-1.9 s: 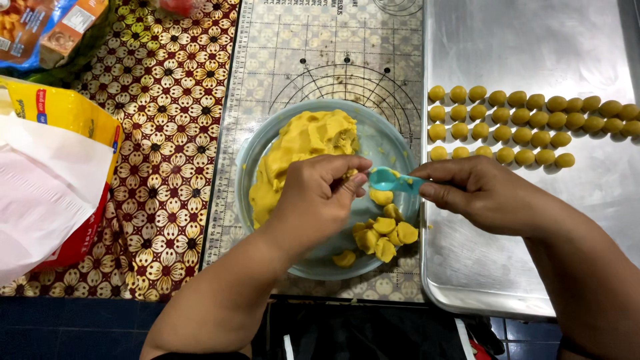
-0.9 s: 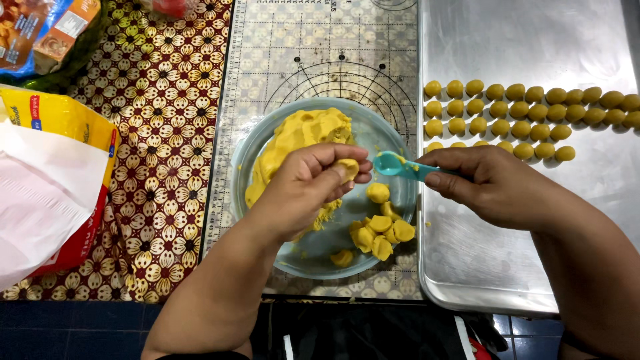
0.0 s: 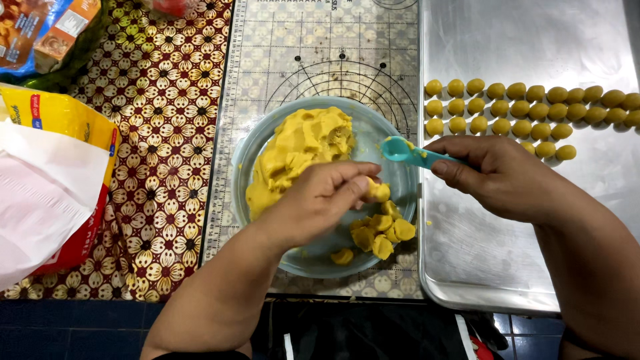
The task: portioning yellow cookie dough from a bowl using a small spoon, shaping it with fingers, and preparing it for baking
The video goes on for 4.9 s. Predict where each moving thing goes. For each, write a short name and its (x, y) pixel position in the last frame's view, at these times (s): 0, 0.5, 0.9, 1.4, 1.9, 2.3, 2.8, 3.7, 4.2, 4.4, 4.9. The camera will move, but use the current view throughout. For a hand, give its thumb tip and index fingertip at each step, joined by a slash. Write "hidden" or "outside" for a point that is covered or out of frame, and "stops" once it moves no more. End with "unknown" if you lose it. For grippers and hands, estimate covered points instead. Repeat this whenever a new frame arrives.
teal measuring spoon: (416, 155) (382, 143) (356, 149) (349, 179) (385, 174) (384, 179) (380, 181) (383, 184) (389, 171) (388, 174) (382, 184)
yellow dough portion: (374, 190) (385, 208) stops
yellow dough portion: hidden hidden hidden (331, 168) (358, 168) (354, 168) (356, 174) (359, 176) (366, 164) (364, 165) (357, 176)
left hand: (367, 185)/(382, 175) (348, 196)/(363, 182) (324, 186)/(318, 160) (321, 174)/(320, 160) (352, 180)/(349, 133) (367, 173)/(365, 142) (362, 170)/(366, 158) (357, 163)/(352, 163) (325, 152)/(318, 121) (363, 182)/(352, 131) (356, 162)/(356, 163)
right hand: (435, 164)/(416, 165) (400, 157)/(388, 139) (371, 170)/(363, 159) (363, 187)/(347, 178) (405, 181)/(381, 183) (394, 181)/(369, 176) (393, 181)/(367, 177) (397, 194)/(376, 197) (406, 179)/(382, 178) (403, 183)/(384, 189) (394, 192)/(373, 194)

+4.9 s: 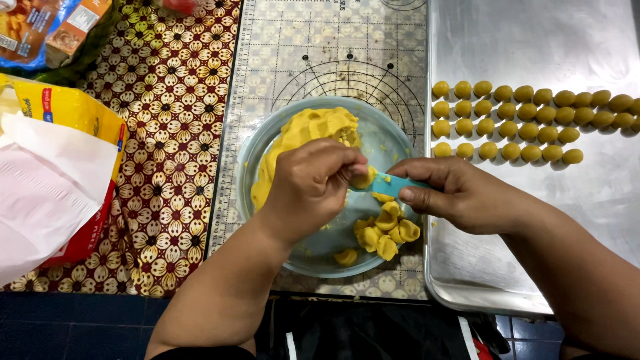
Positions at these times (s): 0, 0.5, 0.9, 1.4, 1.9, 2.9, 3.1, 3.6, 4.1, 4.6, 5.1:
teal measuring spoon: (388, 185) (393, 177) (384, 187) (380, 187) (393, 140) (356, 167) (365, 174) (384, 182) (384, 180) (398, 166) (396, 178)
yellow dough portion: (364, 177) (369, 169) (357, 176) hidden hidden (398, 207) stops
yellow dough portion: hidden hidden hidden hidden hidden (335, 155) (342, 162) (352, 175) (360, 176) (370, 157) (372, 163)
left hand: (364, 163)/(364, 164) (352, 160)/(342, 124) (372, 184)/(368, 139) (347, 171)/(364, 134) (397, 228)/(414, 225) (324, 161)/(328, 151) (342, 158)/(335, 149) (369, 180)/(378, 158) (361, 161)/(375, 166) (388, 198)/(368, 130) (366, 162)/(363, 151)
right hand: (400, 194)/(379, 195) (406, 188)/(385, 185) (397, 198)/(376, 195) (393, 198)/(380, 183) (413, 155)/(400, 139) (374, 180)/(352, 164) (381, 180)/(357, 169) (401, 195)/(375, 178) (401, 191)/(374, 176) (414, 178)/(386, 169) (410, 190)/(380, 182)

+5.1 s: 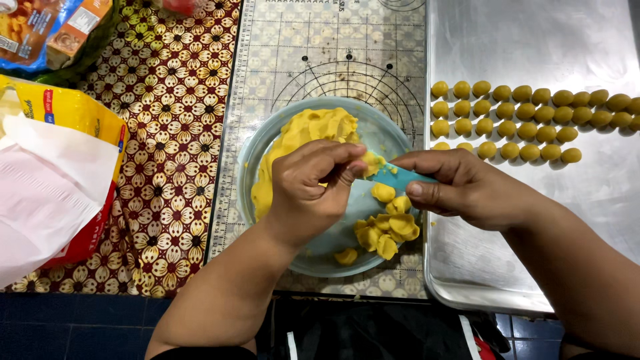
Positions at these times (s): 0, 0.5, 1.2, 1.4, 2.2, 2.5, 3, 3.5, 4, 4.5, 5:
teal measuring spoon: (395, 177) (397, 164) (394, 179) (388, 181) (389, 181) (389, 187) (388, 180) (389, 179) (384, 185) (381, 172) (408, 144)
yellow dough portion: (371, 163) (373, 154) (373, 168) (367, 173) (366, 172) (366, 182) (364, 174) (365, 173) (358, 172) (362, 177) (366, 181)
left hand: (366, 161)/(362, 150) (305, 156)/(322, 152) (374, 177)/(373, 157) (361, 161)/(361, 163) (348, 154)/(356, 127) (372, 175)/(372, 165) (340, 154)/(314, 129) (349, 157)/(351, 140) (367, 180)/(363, 161) (342, 174)/(344, 144) (378, 194)/(379, 175)
right hand: (409, 189)/(379, 182) (415, 178)/(387, 169) (409, 192)/(381, 181) (406, 192)/(378, 185) (408, 193)/(380, 185) (402, 200)/(378, 192) (404, 191)/(380, 180) (406, 193)/(381, 182) (399, 199)/(373, 186) (399, 191)/(383, 174) (422, 160)/(405, 153)

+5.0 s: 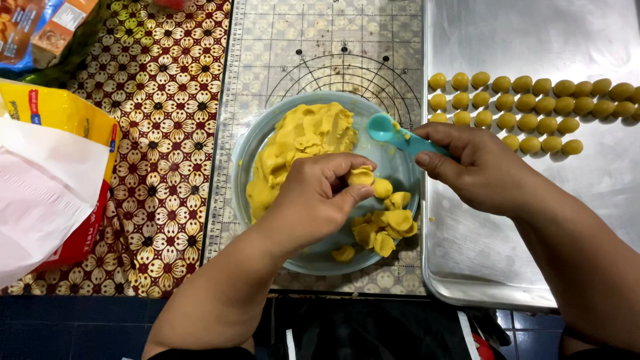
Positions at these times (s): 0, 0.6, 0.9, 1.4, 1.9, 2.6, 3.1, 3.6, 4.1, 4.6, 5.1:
teal measuring spoon: (404, 138) (397, 117) (371, 105) (348, 129) (366, 152) (379, 182) (387, 177) (398, 175) (390, 187) (399, 183) (409, 178)
yellow dough portion: (361, 177) (373, 194) (378, 202) (378, 202) (378, 202) (378, 202) (378, 202) hidden hidden hidden hidden
yellow dough portion: hidden hidden hidden hidden (341, 141) (351, 170) (357, 172) (367, 166) (363, 170) (367, 169) (383, 162)
left hand: (373, 190)/(375, 171) (395, 208)/(391, 163) (316, 164)/(299, 146) (316, 154)/(313, 134) (328, 160)/(329, 144) (370, 173)/(373, 148) (362, 154)/(371, 146) (372, 203)/(379, 130) (373, 170)/(374, 155) (386, 181)/(371, 136) (383, 180)/(379, 148)
right hand: (418, 155)/(401, 148) (413, 136)/(402, 121) (390, 126)/(380, 107) (367, 149)/(354, 138) (376, 156)/(355, 146) (394, 190)/(368, 177) (398, 189)/(374, 174) (409, 185)/(380, 173) (394, 202)/(371, 186) (407, 197)/(383, 177) (420, 195)/(395, 186)

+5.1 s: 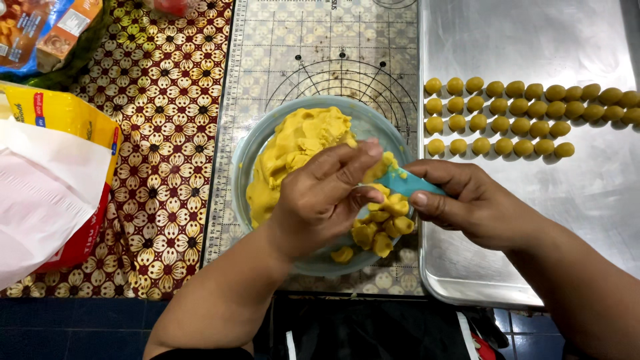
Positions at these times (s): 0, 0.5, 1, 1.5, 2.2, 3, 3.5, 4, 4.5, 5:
teal measuring spoon: (405, 182) (401, 194) (398, 184) (386, 199) (389, 191) (420, 145) (383, 128) (353, 141) (356, 171) (380, 175)
yellow dough portion: (379, 166) (378, 177) (376, 173) (366, 185) (367, 179) (397, 207) (380, 214) stops
yellow dough portion: hidden hidden hidden hidden hidden hidden hidden hidden (327, 162) (349, 167)
left hand: (379, 183)/(375, 152) (372, 179)/(368, 171) (314, 153)/(313, 119) (373, 197)/(367, 168) (353, 181)/(359, 151) (384, 224)/(401, 214) (329, 172)/(329, 155) (316, 163)/(307, 146) (315, 154)/(311, 144) (332, 172)/(346, 142)
right hand: (416, 198)/(391, 189) (413, 213)/(385, 198) (416, 201)/(392, 190) (401, 215)/(376, 200) (400, 208)/(384, 194) (434, 166)/(418, 151) (397, 141)/(387, 128) (365, 159)/(354, 152) (361, 175)/(340, 165) (395, 185)/(373, 181)

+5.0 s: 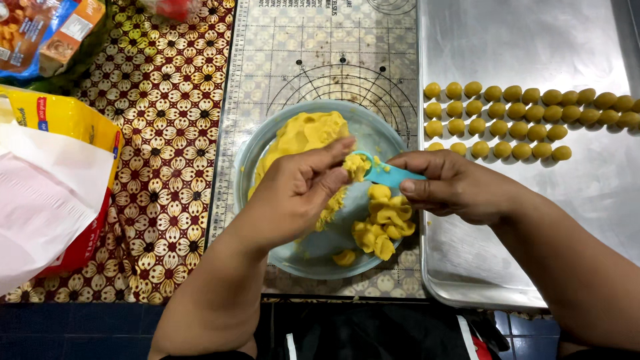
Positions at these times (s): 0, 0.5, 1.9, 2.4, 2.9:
teal measuring spoon: (387, 174) (385, 185) (381, 201) (390, 165) (394, 139)
yellow dough portion: (356, 166) (354, 174) (348, 189) (346, 176) (358, 182)
left hand: (341, 170)/(354, 140) (360, 179)/(360, 156) (360, 194)/(371, 182) (353, 180)/(357, 166) (374, 196)/(379, 174)
right hand: (402, 183)/(379, 180) (394, 195)/(370, 188) (399, 216)/(373, 203) (411, 189)/(394, 167) (409, 149)/(399, 144)

